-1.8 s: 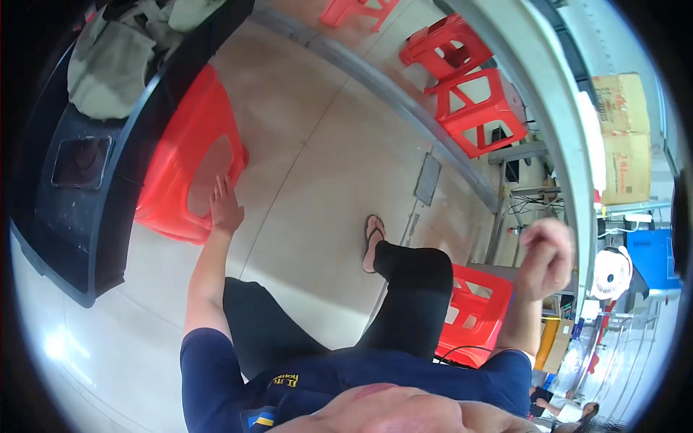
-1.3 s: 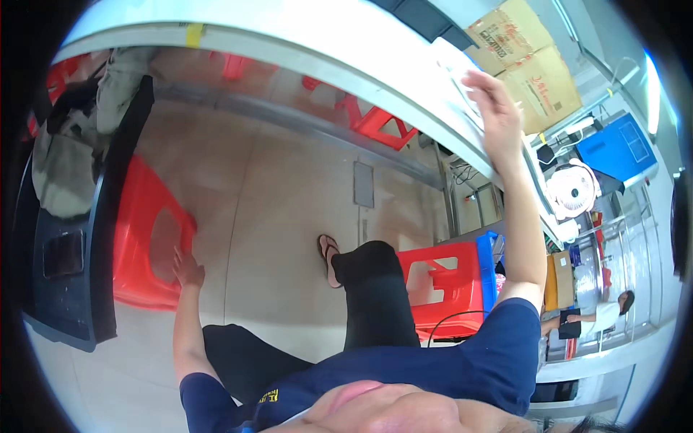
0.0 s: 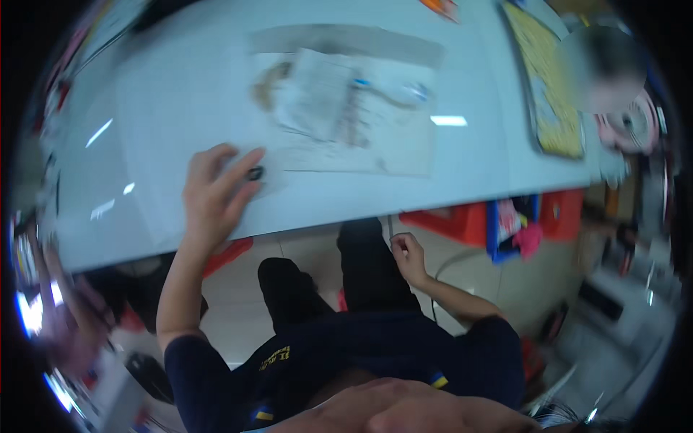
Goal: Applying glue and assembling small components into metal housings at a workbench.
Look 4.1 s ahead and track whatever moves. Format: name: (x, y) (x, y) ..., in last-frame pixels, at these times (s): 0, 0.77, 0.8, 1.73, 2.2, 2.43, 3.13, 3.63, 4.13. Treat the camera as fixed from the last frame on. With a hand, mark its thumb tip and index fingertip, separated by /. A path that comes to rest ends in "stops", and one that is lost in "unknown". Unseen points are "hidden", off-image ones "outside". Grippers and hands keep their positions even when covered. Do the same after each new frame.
white glue bottle with blue nozzle: (401, 92) (401, 92) (401, 92) (401, 92) (401, 92) (401, 92) (401, 92) (401, 92) (415, 142)
dark C-shaped metal housing: (253, 174) hidden hidden hidden hidden hidden hidden (337, 157) (343, 175)
red plastic stool: (343, 300) (392, 327) (390, 326) (410, 256) hidden hidden hidden hidden hidden
left hand: (251, 182)/(255, 152) (206, 170)/(207, 150) (203, 171)/(204, 150) (240, 187)/(243, 171) (211, 187)/(213, 183) (208, 166)/(209, 157) (195, 156)/(192, 138) (325, 164)/(329, 143) (331, 180)/(340, 166)
right hand: (396, 243)/(394, 240) (354, 319)/(358, 320) (355, 317)/(358, 318) (410, 238)/(409, 241) (379, 152)/(381, 151) (384, 171)/(383, 168) (446, 229)/(433, 204) (411, 89)/(410, 71) (408, 154)/(410, 136)

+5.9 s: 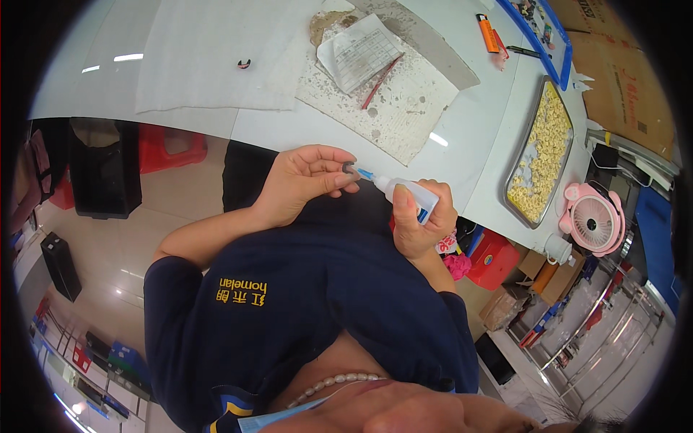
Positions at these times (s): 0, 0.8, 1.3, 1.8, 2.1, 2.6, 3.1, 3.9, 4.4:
white glue bottle with blue nozzle: (409, 196) (413, 195) (416, 200) (414, 198) (438, 121) (425, 89) stops
dark C-shaped metal housing: hidden (351, 167) (351, 167) (347, 160) (344, 156) (354, 143) (378, 152) (373, 161) (391, 187)
small cream insert: hidden hidden hidden hidden hidden hidden (526, 142) (378, 163) (396, 186)
right hand: (393, 187)/(410, 189) (398, 185)/(412, 188) (400, 193)/(414, 194) (401, 188)/(413, 192) (436, 126)/(442, 126) (542, 149)/(546, 147) (519, 147)/(526, 136) (379, 161)/(378, 146) (387, 192)/(391, 171)

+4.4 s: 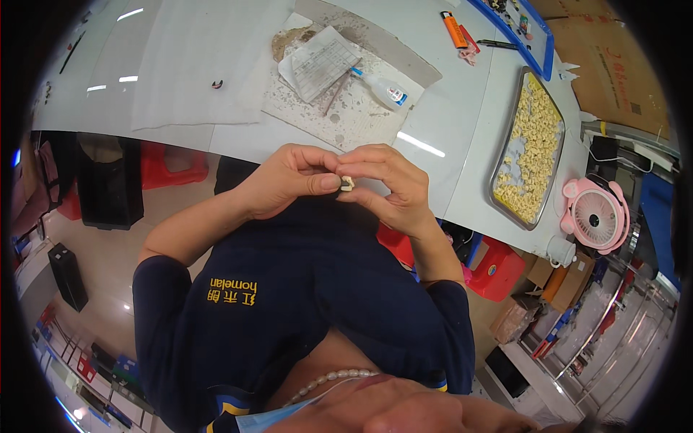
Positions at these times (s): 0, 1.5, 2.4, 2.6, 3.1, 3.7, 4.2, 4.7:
white glue bottle with blue nozzle: (386, 91) (386, 91) (386, 91) (386, 91) (399, 146) (372, 202) (374, 203) (375, 208)
dark C-shaped metal housing: (343, 184) (326, 160) (190, 83) (196, 84) (209, 85) stops
dark C-shaped metal housing: (218, 84) (218, 84) (218, 84) (243, 102) (308, 150) (309, 177) stops
small cream insert: (348, 183) (328, 160) (187, 83) (194, 83) (210, 85) stops
left hand: (334, 179)/(345, 175) (317, 147)/(334, 163) (194, 81)/(195, 66) (215, 89)/(229, 77) (302, 161)/(313, 142) (303, 185)/(313, 166) stops
right hand: (346, 192)/(345, 169) (339, 169)/(363, 116) (389, 132)/(397, 113) (418, 89)/(422, 81) (389, 154)/(401, 143) (361, 199)/(378, 199) (361, 200)/(378, 201) (362, 204)/(379, 205)

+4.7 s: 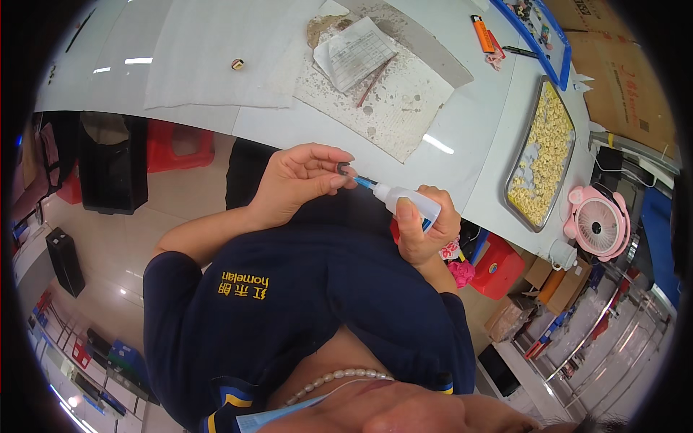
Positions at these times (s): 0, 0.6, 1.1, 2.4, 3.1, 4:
white glue bottle with blue nozzle: (410, 205) (417, 204) (449, 154) (409, 87) stops
dark C-shaped metal housing: (343, 169) (343, 167) (343, 159) (358, 158) (363, 155) (372, 175)
small cream insert: hidden hidden hidden hidden (418, 155) (376, 173)
left hand: (337, 180)/(347, 157) (337, 179)/(347, 157) (338, 169)/(348, 150) (352, 169)/(359, 145) (354, 164)/(367, 143) (364, 170)/(380, 162)
right hand: (395, 199)/(410, 201) (403, 199)/(416, 201) (453, 154)/(446, 150) (538, 149)/(540, 145) (415, 160)/(421, 146) (370, 180)/(380, 157)

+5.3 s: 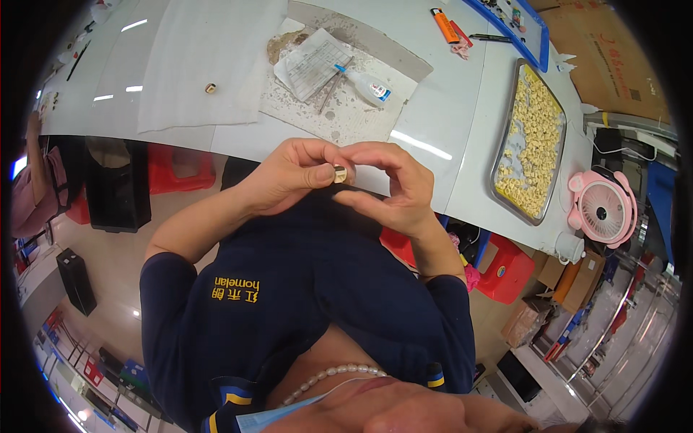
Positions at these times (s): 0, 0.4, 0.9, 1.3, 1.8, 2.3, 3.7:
left hand: (332, 173)/(346, 175) (334, 159)/(353, 173) (331, 161)/(351, 176) (326, 158)/(346, 172) (225, 92)/(224, 78) (94, 78)/(92, 71) unknown
right hand: (342, 189)/(354, 165) (355, 179)/(358, 161) (354, 179)/(356, 161) (350, 175)/(351, 158) (379, 155)/(393, 121) (427, 137)/(429, 131) (426, 128)/(429, 123)

